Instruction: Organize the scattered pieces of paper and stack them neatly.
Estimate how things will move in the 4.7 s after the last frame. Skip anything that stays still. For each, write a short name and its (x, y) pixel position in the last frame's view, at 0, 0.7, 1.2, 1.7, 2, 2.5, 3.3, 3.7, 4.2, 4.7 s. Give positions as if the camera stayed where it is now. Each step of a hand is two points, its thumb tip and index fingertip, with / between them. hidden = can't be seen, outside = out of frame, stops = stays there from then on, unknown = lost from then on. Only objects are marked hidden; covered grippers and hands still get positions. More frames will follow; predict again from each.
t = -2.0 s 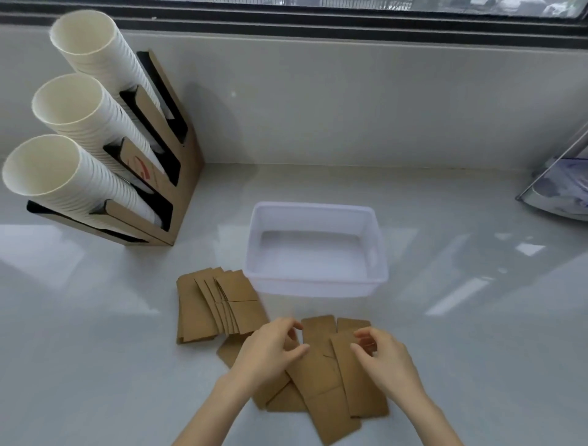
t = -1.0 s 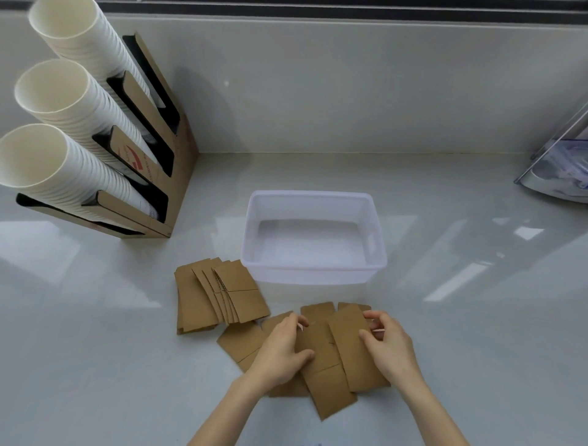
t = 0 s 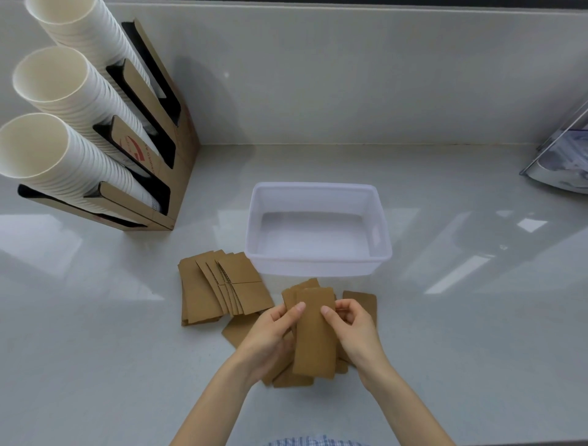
brown paper sleeve: (315, 332) (282, 326) (282, 326) hidden hidden hidden hidden hidden hidden hidden
brown paper sleeve: (362, 308) (357, 324) (352, 317) (306, 321) (293, 325) (271, 320) hidden hidden hidden hidden
brown paper sleeve: (328, 313) (328, 313) (328, 313) (328, 313) (328, 313) (323, 334) (291, 323) (272, 331) (233, 326) (226, 330)
brown paper sleeve: (293, 377) (293, 377) (293, 377) (293, 377) (293, 377) (293, 377) (293, 377) (293, 377) (293, 377) (271, 354)
left hand: (308, 307)/(319, 304) (283, 308)/(278, 298) (281, 307)/(280, 299) (294, 306)/(290, 300) (293, 310)/(288, 301) (269, 304)/(263, 294) (278, 301)/(276, 295) (278, 310)/(274, 298) (243, 304)/(241, 292) (239, 307)/(236, 295)
right hand: (320, 305)/(324, 306) (341, 325)/(380, 313) (358, 311)/(366, 298) (308, 316)/(317, 309) (300, 314)/(310, 311) (316, 333)/(344, 313) (308, 305)/(309, 298) (294, 308)/(296, 307) (285, 327)/(303, 308) (285, 327)/(303, 309)

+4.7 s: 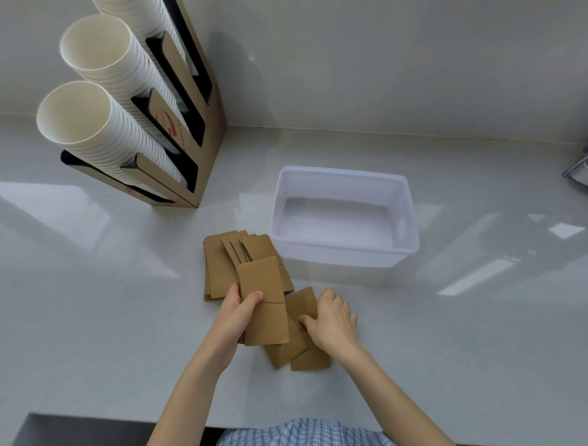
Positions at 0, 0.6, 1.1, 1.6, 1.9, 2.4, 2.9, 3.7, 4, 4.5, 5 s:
brown paper sleeve: (308, 329) (322, 306) (271, 323) (226, 312) (210, 313) (217, 314) (233, 316) hidden hidden hidden hidden
brown paper sleeve: (285, 350) (285, 350) (285, 350) (285, 350) (268, 331) (279, 334) (308, 319) (268, 309) (270, 307) (273, 296) (263, 281)
left hand: (261, 286)/(258, 275) (267, 288)/(264, 277) (279, 291)/(271, 276) (238, 284)/(231, 270) (224, 287)/(216, 274) (225, 288)/(219, 275) (237, 289)/(231, 276) (275, 289)/(262, 273) (278, 290)/(266, 273) (268, 287)/(266, 275) (244, 283)/(250, 274)
right hand: (303, 310)/(322, 295) (328, 274)/(323, 265) (282, 288)/(289, 280) (275, 315)/(292, 300) (266, 331)/(292, 303) (287, 322)/(286, 307) (319, 304)/(308, 301) (273, 305)/(286, 287) (275, 295)/(283, 283) (283, 288)/(286, 279) (280, 281)/(280, 270)

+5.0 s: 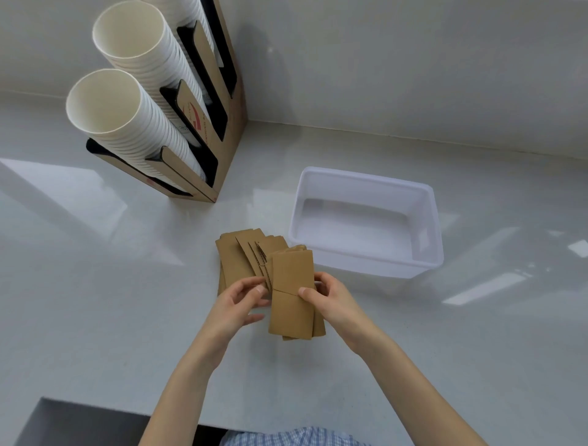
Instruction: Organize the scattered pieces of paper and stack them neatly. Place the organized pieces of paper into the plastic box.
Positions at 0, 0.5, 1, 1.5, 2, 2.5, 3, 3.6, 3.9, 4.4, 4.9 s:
stack of brown paper sleeves: (246, 257) (246, 257) (239, 256) (247, 262) (238, 261) (246, 275) (263, 301) (339, 278) (343, 290) (344, 292) (338, 292)
brown paper sleeve: (292, 293) (276, 264) (266, 255) (257, 247) hidden hidden hidden hidden hidden hidden hidden
left hand: (261, 286)/(267, 276) (235, 261)/(213, 252) (245, 261)/(218, 251) (244, 262)/(225, 255) (246, 260)/(221, 256) (249, 270)/(232, 268) (267, 315)/(261, 284) (344, 314)/(332, 256) (348, 324)/(340, 266) (347, 327)/(334, 267) (347, 328)/(340, 276)
right hand: (298, 286)/(297, 274) (290, 269)/(289, 260) (283, 268)/(287, 259) (273, 258)/(277, 256) (251, 253)/(265, 248) (249, 266)/(258, 270) (260, 301)/(276, 285) (337, 309)/(344, 262) (340, 322)/(354, 263) (339, 323)/(354, 269) (339, 327)/(346, 278)

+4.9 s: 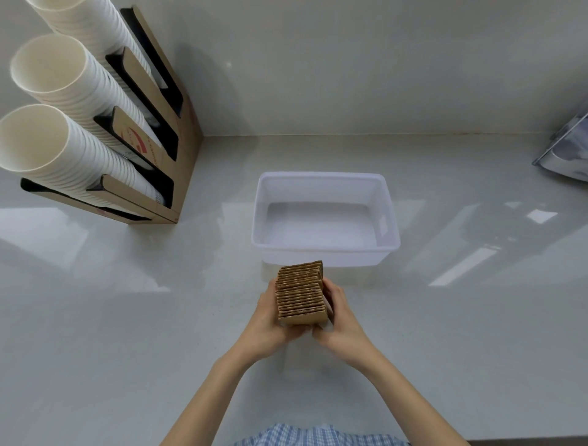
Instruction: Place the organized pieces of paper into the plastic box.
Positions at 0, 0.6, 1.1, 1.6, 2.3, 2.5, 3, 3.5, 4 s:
stack of brown paper sleeves: (301, 293) (301, 295) (304, 312) (296, 311) (298, 309) (303, 309) (302, 308) (303, 308) (304, 299)
left hand: (315, 327)/(304, 277) (291, 328)/(292, 269) (295, 333)/(299, 276) (289, 340)/(283, 275) (286, 337)/(283, 287) (293, 335)/(284, 279) (301, 335)/(272, 269) (292, 335)/(282, 281) (294, 315)/(286, 267)
right hand: (309, 327)/(311, 278) (303, 329)/(320, 267) (312, 332)/(311, 282) (303, 330)/(303, 270) (312, 328)/(320, 270) (316, 329)/(324, 271) (310, 330)/(331, 269) (312, 337)/(322, 278) (315, 332)/(320, 276)

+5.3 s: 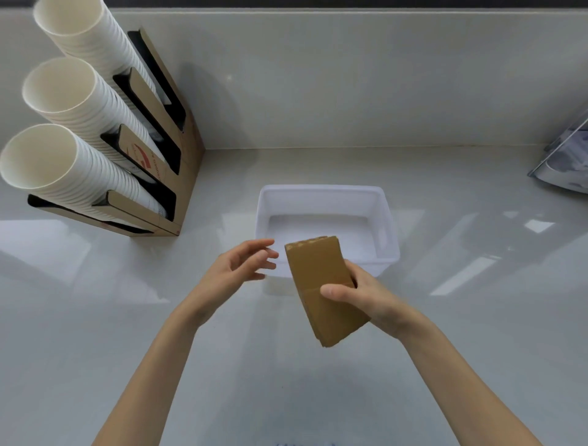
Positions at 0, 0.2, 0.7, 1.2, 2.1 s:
stack of brown paper sleeves: (325, 290) (334, 250) (315, 206) (282, 230) (278, 231)
left hand: (269, 252)/(277, 241) (250, 235)/(248, 225) (258, 220)/(250, 210) stops
right hand: (323, 291)/(314, 266) (328, 246)/(319, 239) (307, 196)/(303, 207) (271, 220)/(279, 231) (268, 206)/(279, 224)

